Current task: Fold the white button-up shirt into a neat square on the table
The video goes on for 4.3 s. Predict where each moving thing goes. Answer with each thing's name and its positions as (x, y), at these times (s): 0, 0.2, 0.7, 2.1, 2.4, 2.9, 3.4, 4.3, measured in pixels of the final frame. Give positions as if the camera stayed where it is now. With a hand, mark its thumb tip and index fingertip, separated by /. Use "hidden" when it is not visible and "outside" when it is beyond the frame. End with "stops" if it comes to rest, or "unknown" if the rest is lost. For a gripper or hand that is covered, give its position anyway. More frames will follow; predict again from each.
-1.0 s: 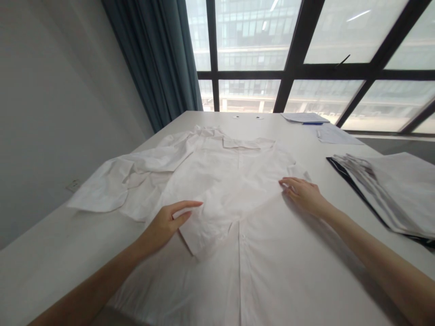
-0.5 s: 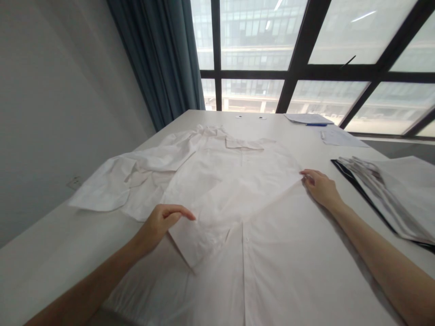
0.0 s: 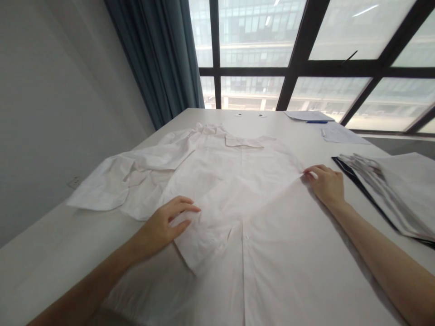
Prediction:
left hand: (191, 219)/(198, 212) (200, 240)/(203, 235) (201, 253)/(205, 258) (207, 260)/(231, 240) (208, 263)/(230, 241) (211, 266)/(229, 242) (214, 264)/(226, 231) (210, 247)/(218, 216)
right hand: (307, 173)/(304, 174) (304, 176)/(297, 175) (292, 181)/(289, 181) (263, 167)/(262, 159) (269, 156)/(270, 150) (272, 148)/(275, 143) (266, 153)/(263, 147) (263, 160)/(263, 153)

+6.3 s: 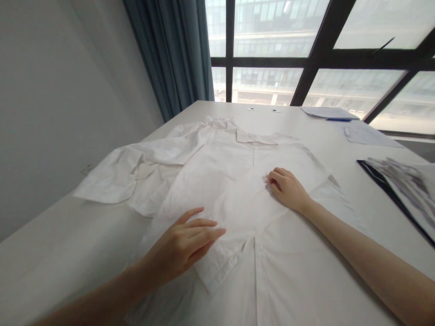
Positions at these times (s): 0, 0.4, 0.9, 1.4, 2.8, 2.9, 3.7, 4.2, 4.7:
left hand: (211, 239)/(229, 233) (214, 250)/(230, 227) (214, 250)/(230, 227) (213, 251)/(231, 227) (212, 258)/(231, 230) (212, 257)/(231, 230) (213, 253)/(232, 231) (217, 274)/(240, 251) (213, 281)/(237, 256)
right hand: (271, 184)/(268, 187) (264, 195)/(250, 194) (261, 190)/(249, 185) (261, 180)/(254, 170) (286, 145)/(289, 142) (290, 143)/(290, 142) (303, 163)/(304, 155) (269, 190)/(264, 177) (299, 177)/(297, 169)

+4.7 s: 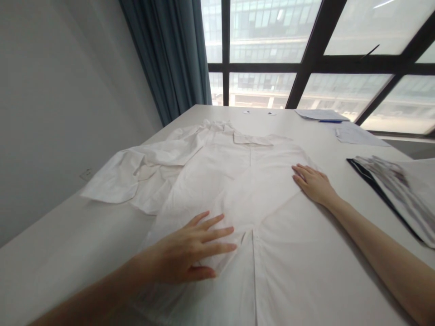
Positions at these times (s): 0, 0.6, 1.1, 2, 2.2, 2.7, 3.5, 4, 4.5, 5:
left hand: (215, 272)/(236, 248) (151, 179)/(147, 166) (154, 160)/(161, 139) (195, 163)/(200, 154) (195, 164)/(200, 156) (198, 165)/(204, 157) (198, 164)/(200, 155) (194, 164)/(200, 156) (229, 162)/(227, 152) (216, 147)/(212, 140)
right hand: (294, 175)/(292, 168) (295, 175)/(292, 168) (292, 174)/(286, 169) (317, 204)/(306, 192) (314, 221)/(306, 207) (321, 214)/(313, 206) (309, 252)/(308, 258) (302, 237)/(288, 218) (298, 241)/(285, 215) (297, 240)/(289, 211)

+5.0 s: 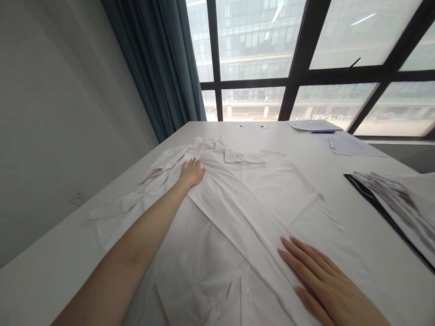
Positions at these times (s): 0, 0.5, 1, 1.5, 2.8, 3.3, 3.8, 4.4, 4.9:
left hand: (206, 168)/(202, 160) (219, 165)/(211, 156) (214, 161)/(211, 155) (242, 193)/(238, 177) (249, 225)/(253, 225) (243, 214)/(243, 217) (235, 203)/(241, 195) (248, 225)/(254, 205) (230, 196)/(229, 180)
right hand: (297, 288)/(282, 254) (296, 286)/(282, 250) (294, 286)/(280, 250) (295, 286)/(279, 251) (275, 257)/(276, 262) (275, 252)/(278, 264) (275, 257)/(255, 240) stops

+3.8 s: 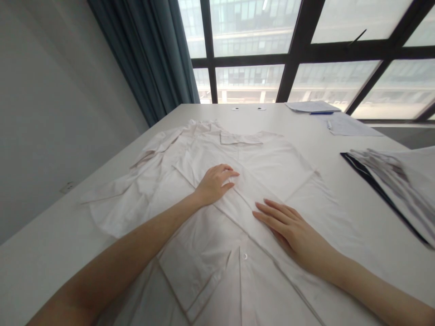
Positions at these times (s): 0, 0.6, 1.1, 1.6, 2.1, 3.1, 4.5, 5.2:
left hand: (232, 183)/(238, 175) (245, 203)/(251, 184) (227, 177)/(226, 162) (217, 157)/(213, 147) (216, 149)/(210, 141) (225, 170)/(226, 159) (181, 159)/(178, 153) (170, 164)/(172, 159)
right hand: (271, 229)/(253, 215) (273, 231)/(252, 214) (272, 231)/(252, 214) (272, 231)/(252, 214) (271, 232)/(251, 215) (273, 232)/(251, 214) (269, 239)/(252, 229) (269, 236)/(251, 229)

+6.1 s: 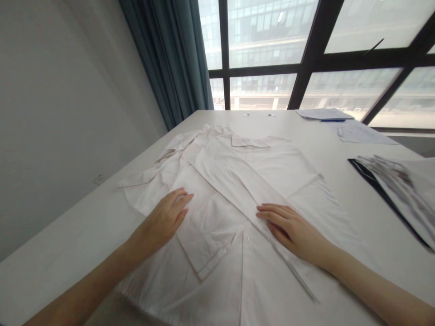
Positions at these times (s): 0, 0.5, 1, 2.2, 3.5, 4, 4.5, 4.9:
left hand: (184, 208)/(193, 196) (216, 175)/(211, 164) (205, 168)/(208, 160) (192, 164)/(201, 156) (210, 168)/(207, 161) (210, 168)/(208, 161) (214, 170)/(215, 164) (245, 201)/(259, 199)
right hand: (271, 225)/(256, 218) (271, 226)/(255, 218) (272, 226)/(257, 219) (272, 226)/(256, 219) (274, 224)/(260, 204) (278, 221)/(261, 208) stops

